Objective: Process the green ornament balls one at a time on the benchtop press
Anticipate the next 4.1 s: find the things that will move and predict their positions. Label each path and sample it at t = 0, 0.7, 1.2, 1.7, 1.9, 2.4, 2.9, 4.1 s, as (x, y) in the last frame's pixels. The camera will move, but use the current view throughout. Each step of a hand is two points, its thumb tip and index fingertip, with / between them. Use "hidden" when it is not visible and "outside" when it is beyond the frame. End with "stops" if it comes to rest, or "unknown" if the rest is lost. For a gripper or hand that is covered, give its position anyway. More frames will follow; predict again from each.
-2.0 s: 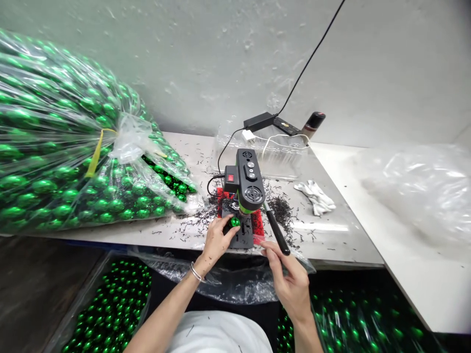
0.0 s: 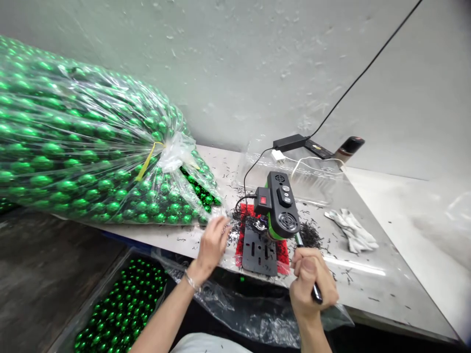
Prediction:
black press lever handle: (311, 278) (310, 279) (310, 281) (307, 283) (299, 283) (288, 279) (319, 278) (312, 280)
green ornament ball: hidden (221, 208) (257, 242) (263, 246) (262, 246) (262, 245) (260, 266) hidden
green ornament ball: hidden hidden (229, 211) (229, 211) (229, 211) (229, 211) (229, 211) (265, 243)
left hand: (228, 227)/(231, 220) (221, 204)/(221, 201) (259, 246)/(256, 235) (266, 250)/(262, 240) (265, 251)/(262, 241) (265, 252)/(262, 240) (263, 280)/(255, 246) (260, 249)/(260, 237)
right hand: (302, 259)/(298, 280) (303, 260)/(296, 279) (301, 262)/(294, 278) (299, 265)/(291, 279) (296, 272)/(285, 279) (286, 273)/(276, 277) (310, 253)/(302, 274) (302, 260)/(295, 277)

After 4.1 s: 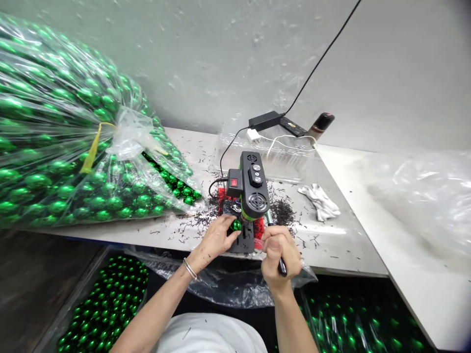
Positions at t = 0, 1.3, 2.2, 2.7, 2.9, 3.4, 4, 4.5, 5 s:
black press lever handle: (279, 255) (287, 248) (277, 254) (277, 255) (277, 255) (276, 256) (264, 256) (285, 250) (278, 253)
green ornament ball: (236, 226) (231, 244) hidden hidden hidden hidden hidden hidden hidden
green ornament ball: hidden hidden (197, 200) (225, 220) (234, 221) (239, 227) (239, 226) (237, 243) hidden
left hand: (238, 230)/(238, 219) (239, 249)/(238, 231) (201, 201)/(202, 193) (224, 215)/(224, 211) (236, 224)/(234, 216) (242, 230)/(238, 221) (242, 231)/(239, 221) (242, 255)/(237, 233) (204, 201)/(205, 201)
right hand: (271, 238)/(264, 254) (276, 230)/(270, 251) (270, 237)/(264, 255) (271, 238)/(264, 255) (270, 238)/(262, 255) (268, 243)/(261, 254) (261, 250)/(252, 253) (276, 232)/(268, 249) (272, 238)/(263, 255)

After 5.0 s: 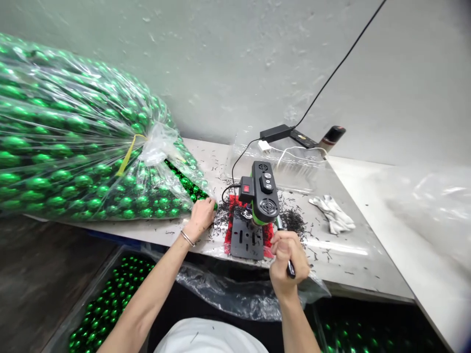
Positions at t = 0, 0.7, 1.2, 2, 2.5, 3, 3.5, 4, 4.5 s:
black press lever handle: (288, 257) (296, 250) (298, 249) (293, 255) (276, 263) (271, 261) (292, 252) (289, 257) (290, 256)
green ornament ball: (214, 206) (244, 228) (249, 232) (251, 231) (251, 230) (250, 232) (238, 267) hidden hidden
green ornament ball: hidden (208, 204) (208, 204) (208, 204) (208, 204) (208, 204) (208, 204) (212, 205) (238, 227)
left hand: (216, 206)/(217, 207) (244, 234)/(244, 224) (248, 237)/(248, 226) (252, 237)/(250, 228) (252, 238)/(250, 229) (254, 238)/(251, 228) (239, 241)/(232, 220) (219, 208)/(217, 198) (243, 232)/(239, 222)
right hand: (282, 242)/(273, 257) (289, 230)/(279, 248) (290, 227)/(280, 246) (285, 237)/(276, 251) (274, 258)/(263, 260) (271, 253)/(263, 260) (285, 234)/(278, 253) (282, 239)/(275, 257) (283, 238)/(275, 256)

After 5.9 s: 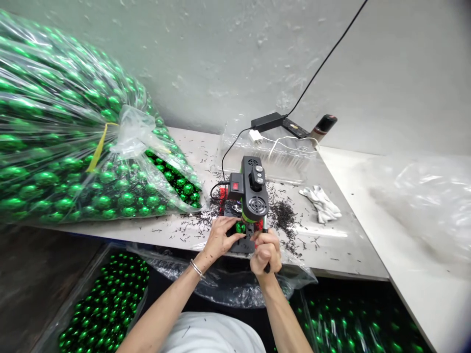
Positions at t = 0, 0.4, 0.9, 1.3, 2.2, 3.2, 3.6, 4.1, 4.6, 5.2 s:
black press lever handle: (266, 258) (288, 248) (280, 252) (279, 254) (288, 250) (266, 259) (283, 253) (279, 254) (279, 254) (284, 252)
green ornament ball: (241, 227) (238, 231) (217, 283) hidden hidden hidden hidden hidden hidden hidden
green ornament ball: hidden hidden hidden (193, 191) (239, 227) (240, 227) (238, 263) hidden hidden hidden
green ornament ball: hidden hidden hidden hidden hidden hidden hidden hidden (203, 194) (229, 223)
left hand: (244, 233)/(241, 221) (243, 234)/(241, 221) (194, 193)/(193, 186) (197, 191)/(196, 185) (241, 230)/(239, 220) (244, 231)/(241, 220) (238, 271)/(239, 252) (200, 198)/(200, 195) (207, 192)/(209, 189) (232, 224)/(230, 218)
right hand: (264, 251)/(254, 255) (278, 231)/(269, 247) (273, 234)/(266, 253) (273, 236)/(266, 254) (280, 228)/(270, 246) (266, 247)/(257, 256) (276, 233)/(269, 251) (272, 236)/(266, 255) (272, 237)/(265, 255) (276, 232)/(269, 251)

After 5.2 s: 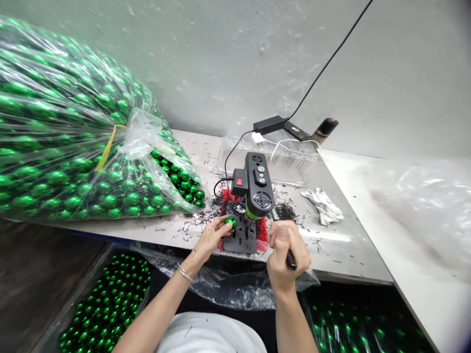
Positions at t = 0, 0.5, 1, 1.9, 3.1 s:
black press lever handle: (286, 250) (285, 252) (270, 258) (290, 249) (284, 251)
green ornament ball: (231, 224) (241, 227) (243, 228) (237, 242) hidden
green ornament ball: (199, 195) (199, 195) (199, 195) (199, 195) (204, 206)
left hand: (234, 224)/(232, 218) (242, 232)/(242, 221) (245, 233)/(243, 222) (245, 254)/(238, 232) (212, 209)/(209, 198)
right hand: (279, 230)/(271, 249) (278, 233)/(270, 252) (267, 249)/(258, 255) (281, 228)/(273, 247) (276, 234)/(268, 249)

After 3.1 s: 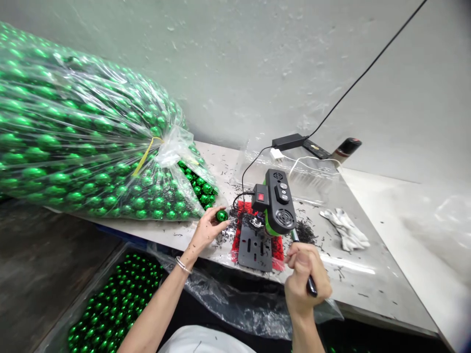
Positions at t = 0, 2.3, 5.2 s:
black press lever handle: (306, 273) (314, 265) (314, 265)
green ornament ball: (222, 216) (224, 237) hidden
left hand: (229, 220)/(227, 209) (218, 216)/(222, 212) (223, 225)/(222, 210)
right hand: (299, 253)/(290, 269) (220, 241)/(228, 231) unknown

